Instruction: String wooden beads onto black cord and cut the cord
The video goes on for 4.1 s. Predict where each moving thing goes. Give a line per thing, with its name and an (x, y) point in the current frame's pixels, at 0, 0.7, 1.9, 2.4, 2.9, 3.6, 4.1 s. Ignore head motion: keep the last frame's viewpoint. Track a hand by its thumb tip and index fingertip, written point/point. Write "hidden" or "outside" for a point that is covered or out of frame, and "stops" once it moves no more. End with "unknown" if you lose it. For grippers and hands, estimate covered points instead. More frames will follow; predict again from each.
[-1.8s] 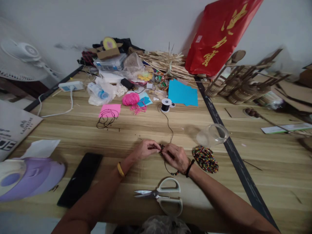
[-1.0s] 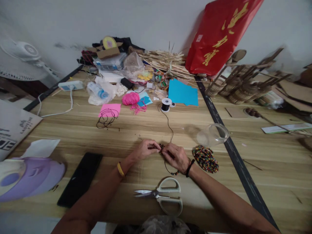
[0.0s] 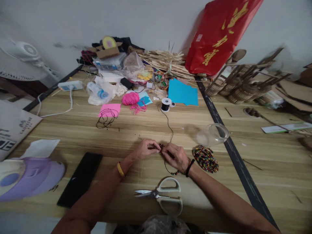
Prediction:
right hand: (163, 153)/(163, 154) (163, 153)/(162, 155) (161, 155)/(162, 155) (163, 160)/(167, 162) (162, 155)/(162, 155) (164, 151)/(162, 152) (164, 150)/(163, 151)

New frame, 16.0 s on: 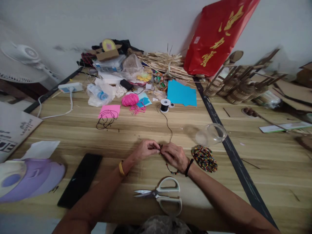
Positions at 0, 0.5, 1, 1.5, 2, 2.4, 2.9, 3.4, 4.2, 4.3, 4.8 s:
black cord with wooden beads: (173, 173) (173, 173) (173, 173) (173, 173) (173, 173) (173, 172) (172, 173) (175, 174) (174, 171) (173, 171) (173, 166)
left hand: (160, 153)/(159, 150) (161, 153)/(159, 151) (160, 153)/(158, 150) (160, 154)/(159, 150) (161, 153)/(159, 151) (161, 153)/(159, 151) (161, 152)/(159, 152) (161, 158)/(158, 156) (160, 154)/(158, 151) (159, 150)/(158, 149) (158, 146)/(157, 146)
right hand: (163, 153)/(161, 154) (164, 153)/(161, 153) (163, 153)/(160, 153) (163, 152)/(160, 153) (162, 153)/(160, 152) (162, 153)/(160, 153) (162, 154)/(160, 153) (172, 141)/(170, 142) (171, 142)/(167, 140) (167, 145)/(164, 137) (167, 148)/(161, 138)

